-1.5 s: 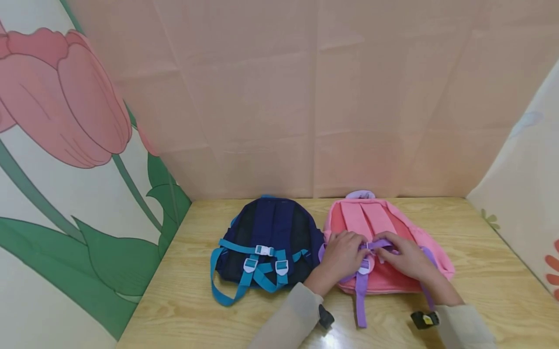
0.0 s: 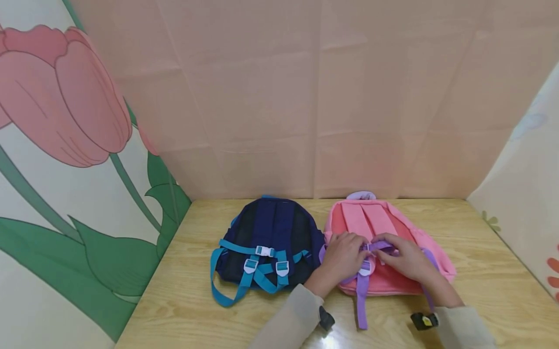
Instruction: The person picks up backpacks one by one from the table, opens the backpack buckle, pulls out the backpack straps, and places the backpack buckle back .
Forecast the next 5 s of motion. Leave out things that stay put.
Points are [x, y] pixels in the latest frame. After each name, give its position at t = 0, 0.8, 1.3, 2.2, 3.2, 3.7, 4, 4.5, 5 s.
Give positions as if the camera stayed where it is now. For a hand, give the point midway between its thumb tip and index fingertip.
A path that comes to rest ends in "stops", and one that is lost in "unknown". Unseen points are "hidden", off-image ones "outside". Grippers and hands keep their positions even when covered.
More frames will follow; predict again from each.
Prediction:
right hand: [384, 248] [385, 247] [384, 248] [386, 248] [396, 241] [405, 246] [397, 249] [384, 252] [381, 252]

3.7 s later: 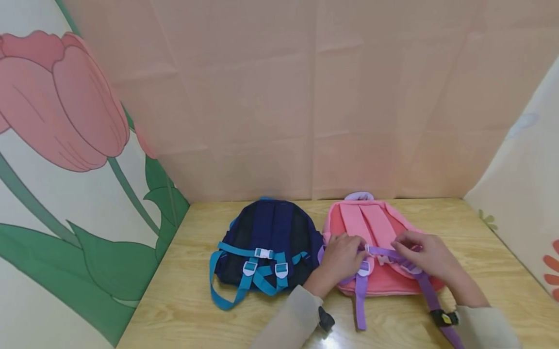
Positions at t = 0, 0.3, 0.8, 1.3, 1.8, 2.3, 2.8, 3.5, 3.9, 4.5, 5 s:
right hand: [403, 246] [395, 249] [382, 252] [380, 252] [380, 252] [384, 251] [389, 253] [391, 254] [395, 255] [399, 256] [402, 256]

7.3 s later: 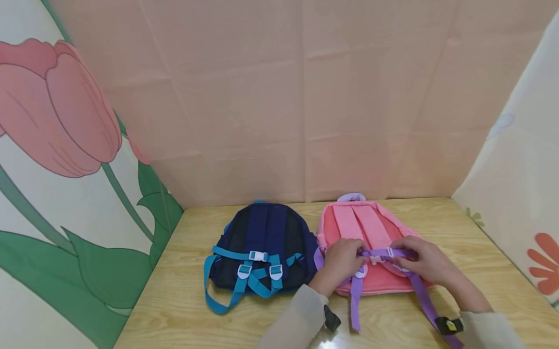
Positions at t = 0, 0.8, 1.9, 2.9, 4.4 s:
right hand: [404, 255] [410, 255] [418, 255] [421, 255] [426, 257]

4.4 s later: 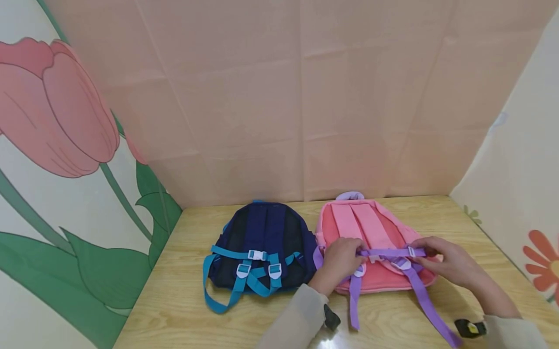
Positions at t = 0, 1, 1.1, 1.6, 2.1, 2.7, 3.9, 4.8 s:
left hand: [377, 256] [378, 256] [377, 256] [378, 256] [379, 253] [363, 252] [281, 261] [264, 257]
right hand: [425, 255] [427, 255] [428, 256] [429, 257] [427, 257] [426, 247] [347, 240] [291, 248]

